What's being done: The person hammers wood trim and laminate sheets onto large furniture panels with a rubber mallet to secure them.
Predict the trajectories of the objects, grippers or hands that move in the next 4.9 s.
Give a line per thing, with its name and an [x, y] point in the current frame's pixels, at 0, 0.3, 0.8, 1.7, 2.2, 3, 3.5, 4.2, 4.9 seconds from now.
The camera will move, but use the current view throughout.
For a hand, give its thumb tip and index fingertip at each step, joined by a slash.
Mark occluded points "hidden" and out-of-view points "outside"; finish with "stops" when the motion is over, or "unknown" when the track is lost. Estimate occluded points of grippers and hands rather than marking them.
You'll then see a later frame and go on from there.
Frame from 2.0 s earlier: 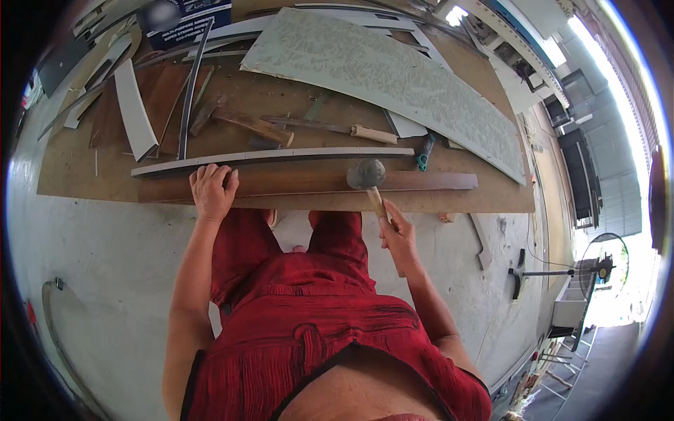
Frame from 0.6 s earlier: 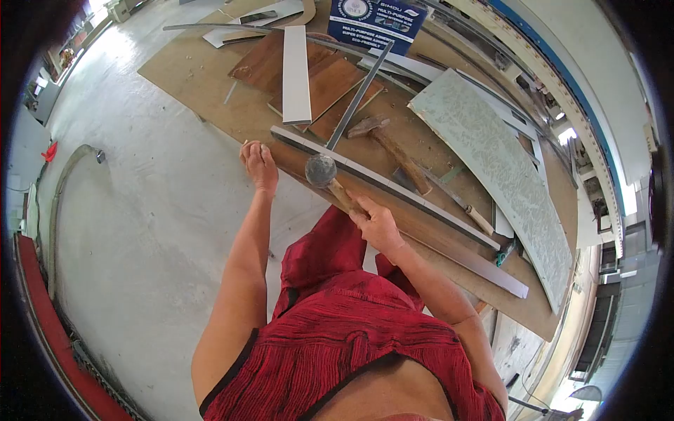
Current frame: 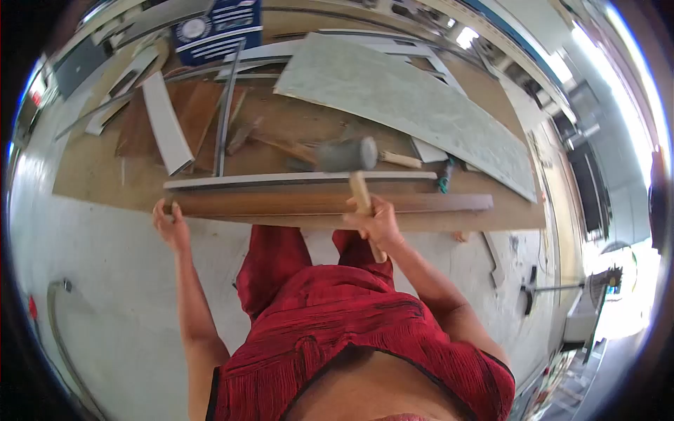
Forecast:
rubber mallet with wooden handle: [357, 181] [454, 198] [450, 211] [457, 211] [463, 216] [427, 201] [260, 198] [219, 195] [195, 196]
long brown wood-laminated plank: [326, 203] [337, 205] [342, 209] [331, 198] [330, 200] [328, 215] [314, 217] [321, 216] [306, 215]
left hand: [173, 204]/[164, 201] [184, 203]/[165, 205] [178, 202]/[173, 207] [173, 175]/[176, 186] [162, 173]/[165, 179] [174, 198]/[170, 199] [165, 205]/[163, 199] [181, 210]/[176, 205] [179, 210]/[181, 209]
right hand: [346, 216]/[351, 203] [434, 208]/[439, 212] [433, 220]/[437, 224] [443, 217]/[445, 221] [448, 220]/[448, 224] [421, 215]/[420, 223] [287, 221]/[282, 204] [241, 216]/[238, 199] [216, 214]/[215, 205]

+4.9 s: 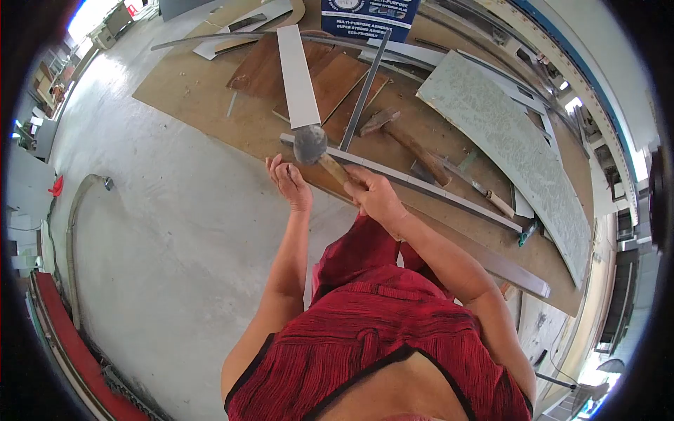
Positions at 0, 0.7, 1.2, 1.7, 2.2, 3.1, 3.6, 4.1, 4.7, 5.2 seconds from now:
rubber mallet with wooden handle: [326, 162] [335, 172] [397, 188] [417, 203] [412, 211] [470, 248] [478, 252] [475, 255] [516, 279] [518, 282]
long brown wood-laminated plank: [416, 222] [420, 223] [414, 220] [422, 227] [423, 227] [445, 237] [451, 241] [453, 243] [471, 248] [474, 250]
left hand: [291, 167]/[291, 166] [292, 167]/[292, 165] [312, 160]/[296, 159] [311, 160]/[297, 158] [310, 159]/[297, 157] [368, 182]/[363, 178] [368, 182]/[363, 178] [373, 186]/[369, 180] [461, 259]/[472, 234] [465, 259]/[473, 236]
right hand: [345, 189]/[343, 179] [355, 194]/[353, 180] [411, 216]/[411, 196] [427, 233]/[426, 218] [425, 236]/[426, 220] [472, 273]/[473, 261] [479, 278]/[481, 265] [475, 278]/[476, 267] [509, 297]/[510, 289] [512, 299]/[513, 292]

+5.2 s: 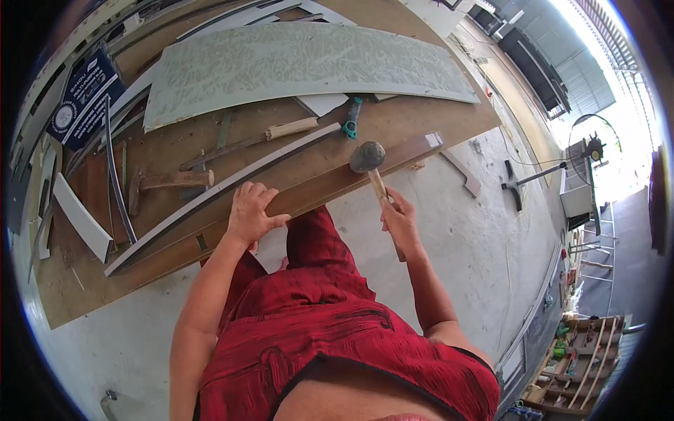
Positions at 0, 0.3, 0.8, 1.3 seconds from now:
rubber mallet with wooden handle: [376, 178] [377, 175] [384, 172] [419, 158]
right hand: [384, 200]/[383, 189] [386, 196]/[384, 186] [391, 193]/[389, 184] [423, 171]/[423, 165]

